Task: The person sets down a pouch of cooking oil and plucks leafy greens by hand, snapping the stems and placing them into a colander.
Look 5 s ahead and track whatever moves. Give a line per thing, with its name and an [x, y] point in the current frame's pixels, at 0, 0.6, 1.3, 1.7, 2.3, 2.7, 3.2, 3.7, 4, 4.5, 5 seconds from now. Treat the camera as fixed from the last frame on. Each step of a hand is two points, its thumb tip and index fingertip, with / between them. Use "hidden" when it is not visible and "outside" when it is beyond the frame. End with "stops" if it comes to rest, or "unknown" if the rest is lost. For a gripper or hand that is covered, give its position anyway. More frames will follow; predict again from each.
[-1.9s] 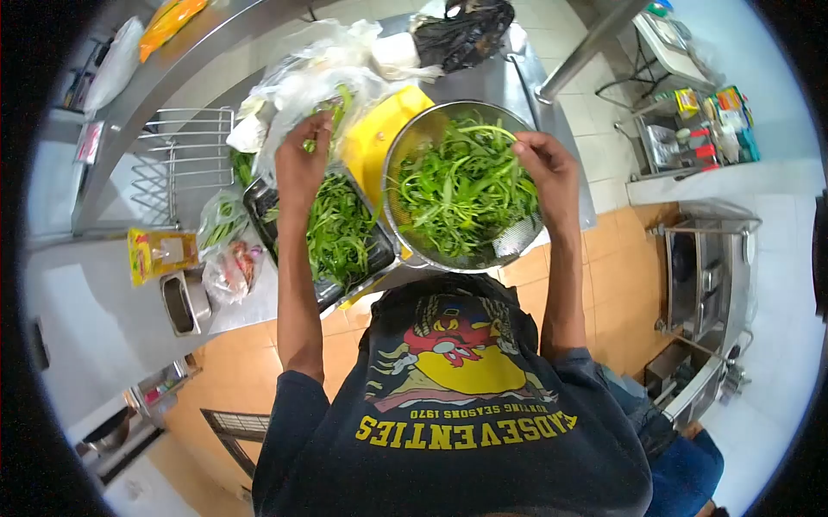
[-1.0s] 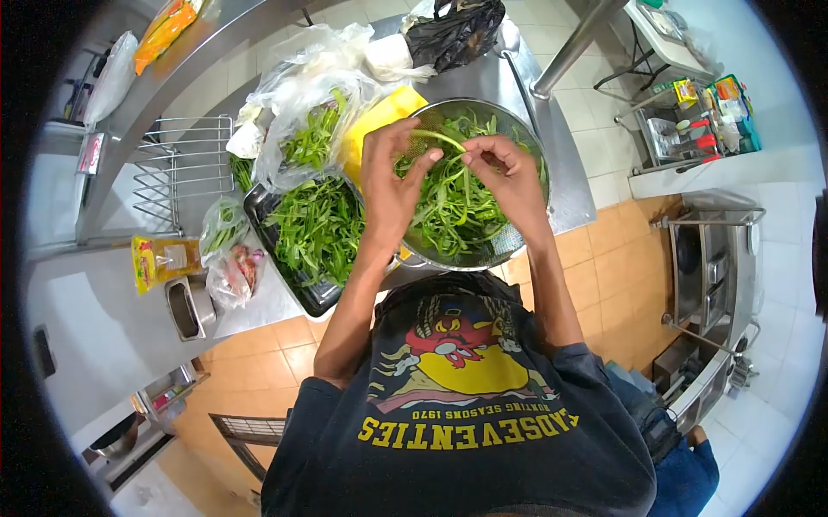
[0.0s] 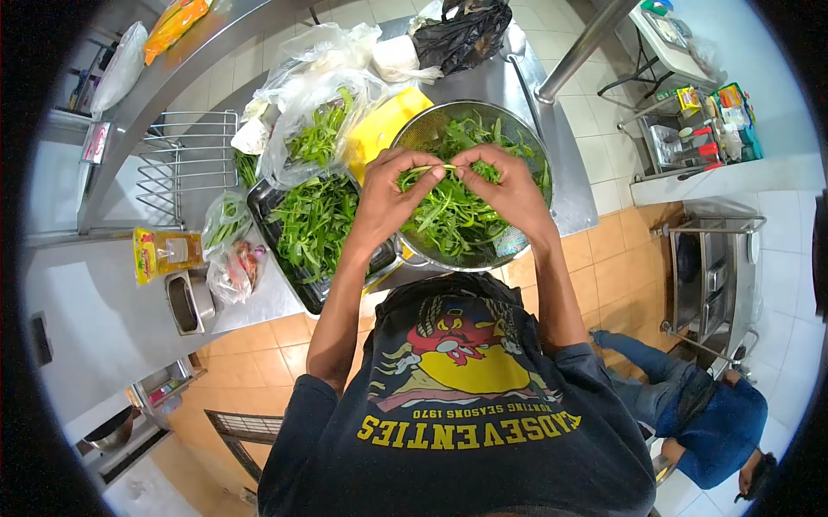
leafy green sprig: [446, 167] [415, 176] [443, 177] [342, 219] hidden hidden hidden hidden hidden hidden hidden
leafy green sprig: hidden hidden hidden [486, 149] [511, 142] [493, 140] [470, 158] [451, 177] [439, 198] [433, 219] [413, 227]
left hand: [439, 174]/[436, 166] [411, 183]/[409, 177] [438, 182]/[441, 181] [334, 235]/[323, 229] [434, 184]/[420, 172] [500, 163]/[488, 158] [462, 162]/[455, 155] [438, 194]/[428, 185] [429, 209]/[421, 203] [437, 239]/[426, 235] [429, 251]/[422, 242]
right hand: [461, 176]/[458, 166] [431, 182]/[428, 173] [460, 171]/[456, 163] [496, 144]/[490, 137] [514, 106]/[504, 98] [503, 131]/[494, 124] [493, 162]/[484, 149] [474, 171]/[462, 159] [455, 195]/[444, 187] [449, 205]/[434, 198] [443, 214]/[434, 213]

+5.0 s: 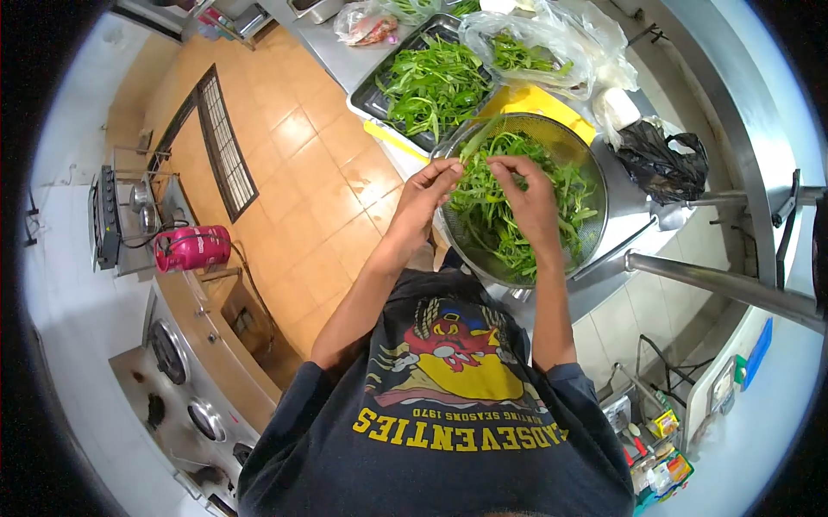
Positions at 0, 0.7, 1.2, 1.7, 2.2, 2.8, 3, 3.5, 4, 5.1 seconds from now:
leafy green sprig: [474, 146] [423, 162] [405, 170] [418, 177] [408, 182] [396, 181] [375, 193] hidden hidden hidden
left hand: [455, 168]/[460, 164] [417, 169]/[421, 170] [404, 179]/[406, 166] [410, 183]/[415, 180] [409, 191]/[408, 180] [396, 182]/[399, 179] [374, 166]/[384, 164] [372, 77]/[364, 77] [369, 114]/[366, 103] [398, 136]/[379, 125]
right hand: [496, 168]/[493, 162] [462, 174]/[465, 168] [439, 177]/[443, 171] [435, 177]/[434, 169] [421, 186]/[419, 176] [407, 177]/[406, 172] [418, 166]/[419, 160] [488, 157]/[487, 146] [494, 153]/[493, 143] [587, 166]/[585, 158]

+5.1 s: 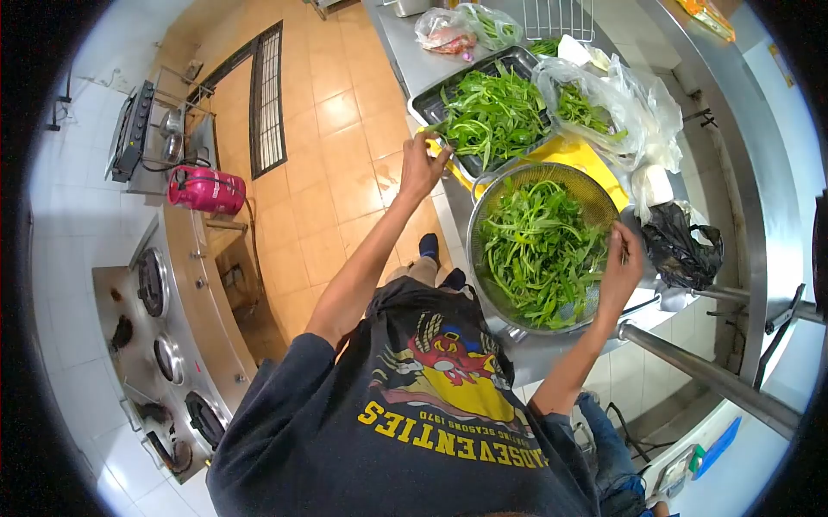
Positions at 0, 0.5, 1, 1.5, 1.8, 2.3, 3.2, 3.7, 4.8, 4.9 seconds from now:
leafy green sprig: hidden hidden hidden [524, 210] [515, 202] [503, 204] [521, 189] [505, 195] [527, 139] [551, 119]
left hand: [449, 151]/[434, 136] [445, 146]/[433, 135] [460, 183]/[460, 171] [502, 210]/[505, 192] [509, 208]/[507, 192] [499, 178]/[495, 176] [501, 197]/[504, 187] [490, 183]/[495, 184] [514, 131]/[513, 124] [542, 114]/[539, 105]
right hand: [616, 235]/[615, 226] [613, 249]/[614, 237] [576, 222]/[580, 211] [546, 216]/[547, 206] [523, 206]/[525, 194] [565, 198]/[566, 186] [535, 196]/[539, 192] [566, 191]/[570, 186] [560, 221]/[564, 218] [562, 226]/[565, 221]

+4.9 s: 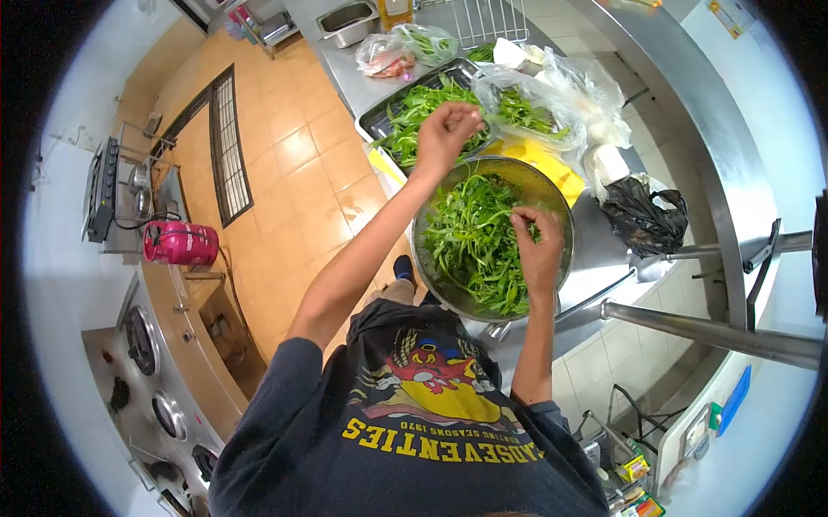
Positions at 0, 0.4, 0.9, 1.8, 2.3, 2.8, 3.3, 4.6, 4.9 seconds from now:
leafy green sprig: hidden hidden [493, 194] [517, 198] [558, 232] [526, 221] [517, 221] [530, 218] [461, 157]
left hand: [477, 117]/[474, 109] [502, 107]/[507, 83] [487, 194]/[486, 181] [500, 201]/[502, 193] [534, 240]/[535, 225] [519, 207]/[537, 208] [510, 209]/[517, 204] [454, 99]/[462, 98] [458, 86]/[467, 85]
right hand: [515, 219]/[517, 214] [529, 218]/[531, 213] [506, 199]/[508, 190] [530, 219]/[524, 211] [550, 238]/[545, 230] [524, 226]/[522, 221] [518, 222]/[525, 220] [533, 211]/[539, 210] [479, 142]/[490, 139]

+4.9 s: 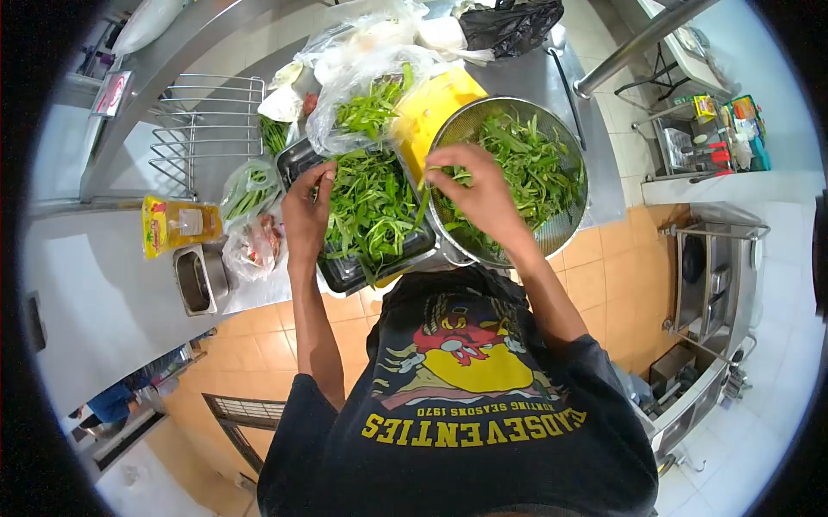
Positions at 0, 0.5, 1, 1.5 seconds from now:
leafy green sprig: hidden hidden [469, 183] [465, 117]
left hand: [333, 176]/[331, 166] [361, 183]/[361, 174] [452, 186]/[451, 171] [454, 129]/[452, 125]
right hand: [432, 176]/[432, 163] [538, 162]/[538, 155] [537, 182]/[538, 174] [527, 171]/[523, 161]

